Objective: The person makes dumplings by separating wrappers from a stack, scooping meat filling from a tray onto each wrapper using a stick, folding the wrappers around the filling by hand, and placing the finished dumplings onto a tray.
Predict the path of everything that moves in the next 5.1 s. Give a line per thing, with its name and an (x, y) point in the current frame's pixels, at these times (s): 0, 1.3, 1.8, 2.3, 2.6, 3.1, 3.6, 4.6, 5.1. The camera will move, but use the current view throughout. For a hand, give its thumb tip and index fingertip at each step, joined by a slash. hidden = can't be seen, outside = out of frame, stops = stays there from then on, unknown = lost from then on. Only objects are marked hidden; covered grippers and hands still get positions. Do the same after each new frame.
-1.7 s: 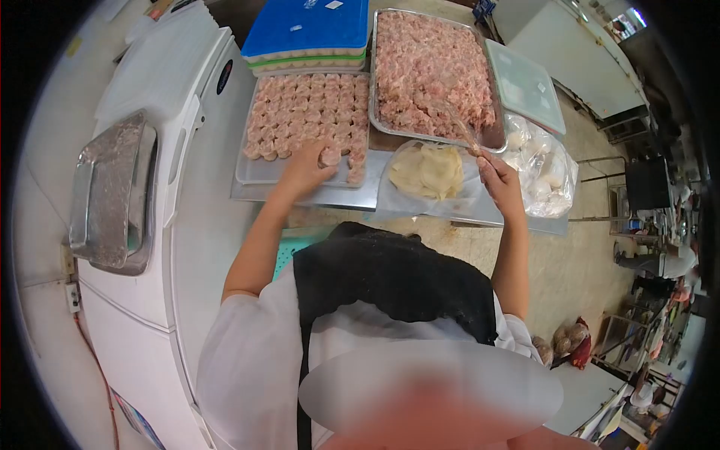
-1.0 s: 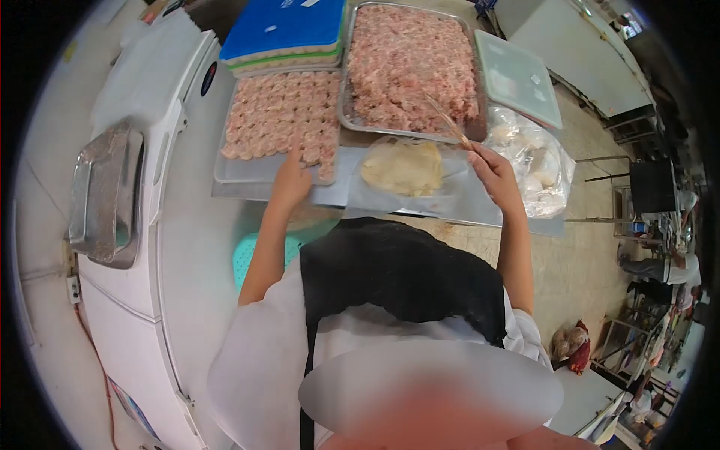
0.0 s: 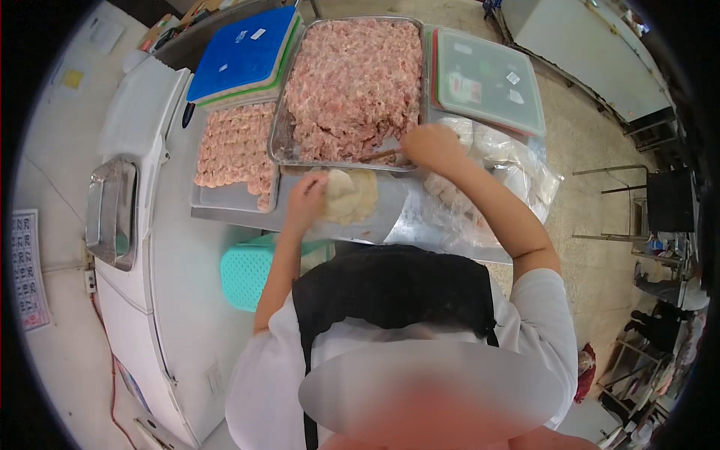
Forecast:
flat filling stick: (382, 155) (333, 129) (324, 118) (326, 127) (339, 128) (367, 131) (348, 131) (308, 140) (323, 158)
round dumpling wrapper: (339, 184) (300, 166) (302, 123) (307, 135) (306, 128) (324, 130) (315, 129) (270, 152) (226, 185)
left hand: (325, 182)/(327, 182) (289, 155)/(305, 152) (259, 104)/(294, 94) (266, 120)/(298, 108) (268, 111)/(299, 94) (345, 147)/(351, 116) (337, 139)/(331, 125) (282, 165)/(284, 142) (228, 194)/(225, 171)
right hand: (413, 148)/(419, 151) (344, 137)/(359, 151) (350, 136)/(351, 122) (358, 147)/(359, 134) (370, 152)/(368, 139) (406, 146)/(405, 147) (391, 138)/(382, 128) (343, 161)/(349, 146) (337, 184)/(345, 172)

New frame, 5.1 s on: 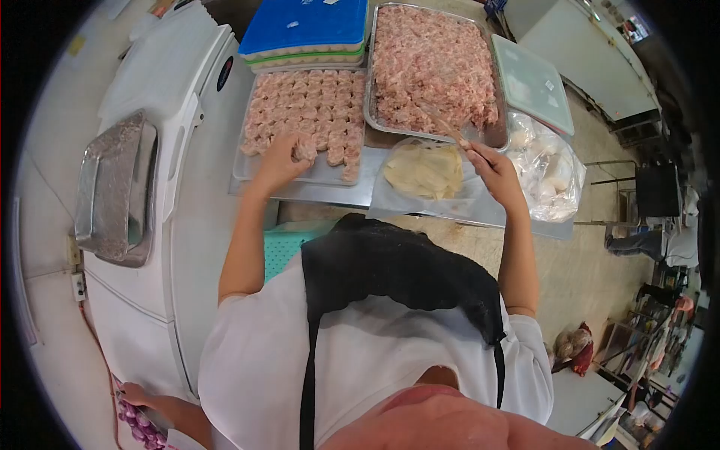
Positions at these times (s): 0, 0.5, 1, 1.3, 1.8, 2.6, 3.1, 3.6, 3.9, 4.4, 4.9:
flat filling stick: (449, 129) (465, 137) (519, 108) (489, 140) (492, 143) (489, 143) (473, 94) (483, 104) (496, 96) (488, 126) (487, 119)
round dumpling wrapper: (305, 150) (319, 153) stops
round dumpling wrapper: hidden hidden hidden (445, 167) (450, 157) (430, 124) (467, 90) (431, 90) (442, 79) (475, 117) (462, 97)
left hand: (307, 160)/(303, 134) (325, 162)/(311, 135) (404, 159)/(406, 140) (447, 175)/(447, 163) (438, 142)/(438, 144) (420, 113)/(419, 103) (423, 59)/(454, 60) (399, 60)/(421, 64) (427, 56)/(427, 52) (480, 134)/(480, 116) (472, 114)/(460, 91)
right hand: (470, 155)/(467, 146) (480, 163)/(474, 160) (533, 109)/(538, 113) (505, 151)/(504, 152) (514, 144)/(513, 143) (510, 147)/(513, 150) (489, 111)/(484, 103) (517, 128)/(513, 118) (521, 114)/(514, 107) (507, 134)/(504, 142) (510, 125)/(506, 119)

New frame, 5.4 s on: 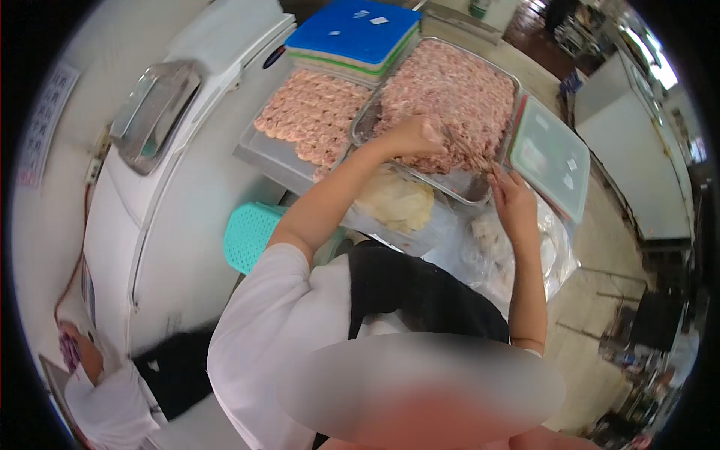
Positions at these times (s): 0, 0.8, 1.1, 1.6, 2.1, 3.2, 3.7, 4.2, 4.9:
flat filling stick: (468, 152) (403, 132) (367, 124) (404, 158) (418, 169) (465, 193) (481, 186) (437, 164) (423, 162)
round dumpling wrapper: (433, 133) (372, 112) (333, 109) (283, 135) (295, 144) (305, 147) hidden hidden hidden
round dumpling wrapper: hidden hidden hidden hidden hidden (404, 201) (376, 165) (351, 131) (356, 105)
left hand: (443, 156)/(441, 136) (379, 134)/(389, 116) (348, 133)/(365, 104) (282, 146)/(287, 125) (298, 154)/(296, 128) (402, 201)/(402, 196) (362, 149)/(372, 143) (340, 121)/(350, 115) (344, 96)/(354, 90)
right hand: (487, 182)/(487, 170) (426, 166)/(433, 157) (387, 155)/(397, 141) (409, 187)/(415, 182) (417, 197)/(421, 192) (488, 202)/(491, 204) (496, 191)/(498, 190) (449, 171)/(451, 177) (425, 167)/(437, 177)

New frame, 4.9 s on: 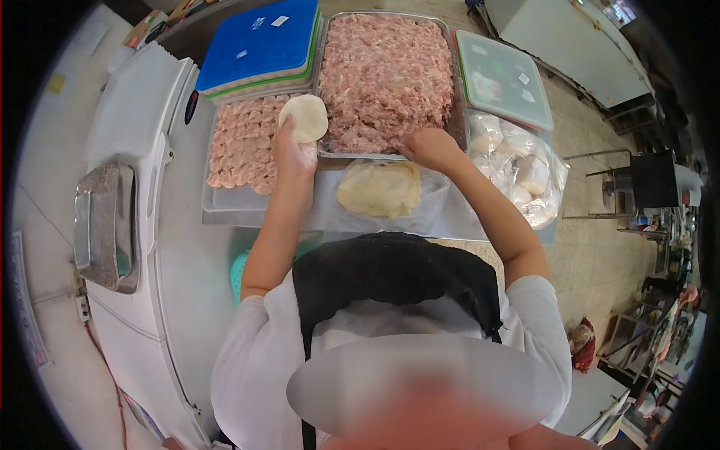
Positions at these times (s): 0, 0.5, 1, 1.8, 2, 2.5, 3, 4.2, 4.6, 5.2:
flat filling stick: (394, 143) (392, 114) (395, 112) (438, 117) (420, 115) (426, 127) (443, 124) (345, 156) (375, 152) (411, 118)
round dumpling wrapper: (304, 118) (369, 105) (362, 110) (410, 117) (384, 111) (409, 123) (395, 121) (229, 184) (242, 189) (248, 184)
left hand: (288, 115)/(293, 104) (326, 90)/(359, 84) (328, 79)/(353, 75) (417, 129)/(405, 105) (408, 122)/(396, 109) (417, 135)/(412, 107) (405, 131)/(394, 104) (239, 191)/(230, 167) (254, 197)/(239, 172) (252, 201)/(235, 181)
right hand: (399, 147)/(414, 150) (408, 132)/(403, 121) (437, 138)/(429, 120) (469, 127)/(460, 118) (458, 130)/(450, 116) (463, 138)/(452, 132) (471, 133)/(468, 127) (369, 181)/(370, 167) (396, 178)/(397, 170) (446, 139)/(445, 136)

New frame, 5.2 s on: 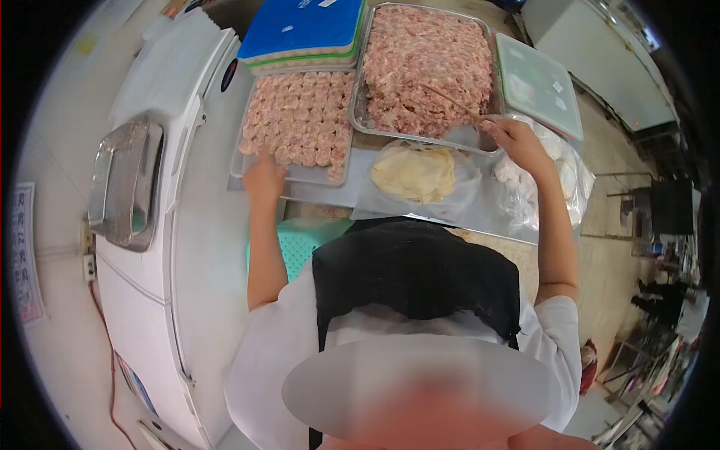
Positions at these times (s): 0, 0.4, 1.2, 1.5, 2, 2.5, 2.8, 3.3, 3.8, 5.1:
flat filling stick: (454, 103) (480, 119) (464, 138) (471, 134) (445, 103) (419, 126) (453, 108) (460, 105) (463, 133) (444, 110)
round dumpling wrapper: hidden hidden (425, 171) (419, 156) (416, 151) (410, 155) (429, 148) (443, 126) (422, 125) (424, 100)
left hand: (283, 170)/(269, 148) (289, 166)/(276, 143) (432, 181)/(427, 168) (412, 156)/(409, 156) (411, 156)/(417, 148) (401, 140)/(409, 149) (429, 138)/(430, 142) (424, 123)/(434, 123) (381, 83)/(394, 82) (383, 65)/(430, 70)
right hand: (486, 127)/(484, 125) (509, 129)/(515, 131) (482, 144)/(482, 143) (482, 131)/(485, 133) (455, 110)/(457, 107) (435, 129)/(447, 142) (460, 111)/(459, 130) (451, 115)/(448, 120) (453, 147)/(453, 149) (457, 132)/(457, 141)

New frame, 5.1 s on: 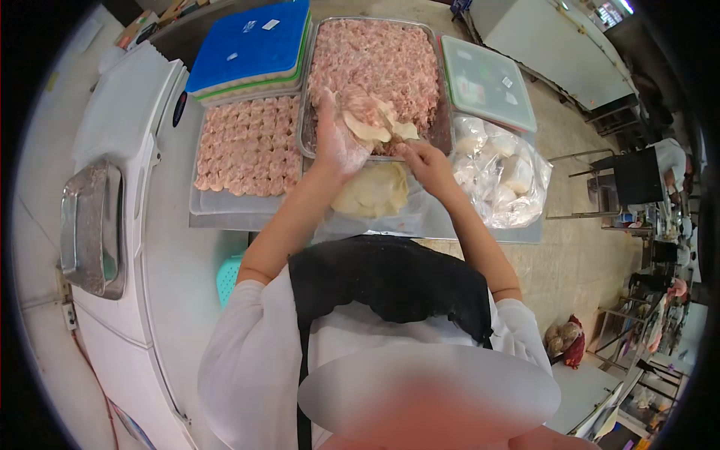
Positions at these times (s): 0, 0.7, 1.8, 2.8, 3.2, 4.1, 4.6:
flat filling stick: (389, 127) (400, 127) (437, 103) (441, 117) (396, 141) (357, 157) (380, 148)
round dumpling wrapper: (367, 121) (362, 123) (393, 97) (386, 119) (350, 134) (208, 194) (223, 189)
left hand: (323, 92)/(371, 89) (346, 98)/(359, 95) (394, 95)/(386, 73) (406, 129)/(394, 94) (370, 148)/(368, 115) (216, 200)/(199, 180) (231, 192)/(211, 171)
right hand: (404, 147)/(405, 156) (425, 152)/(423, 139) (467, 124)/(454, 123) (471, 130)/(464, 129) (448, 152)/(436, 139) (373, 183)/(367, 175) (402, 175)/(395, 168)

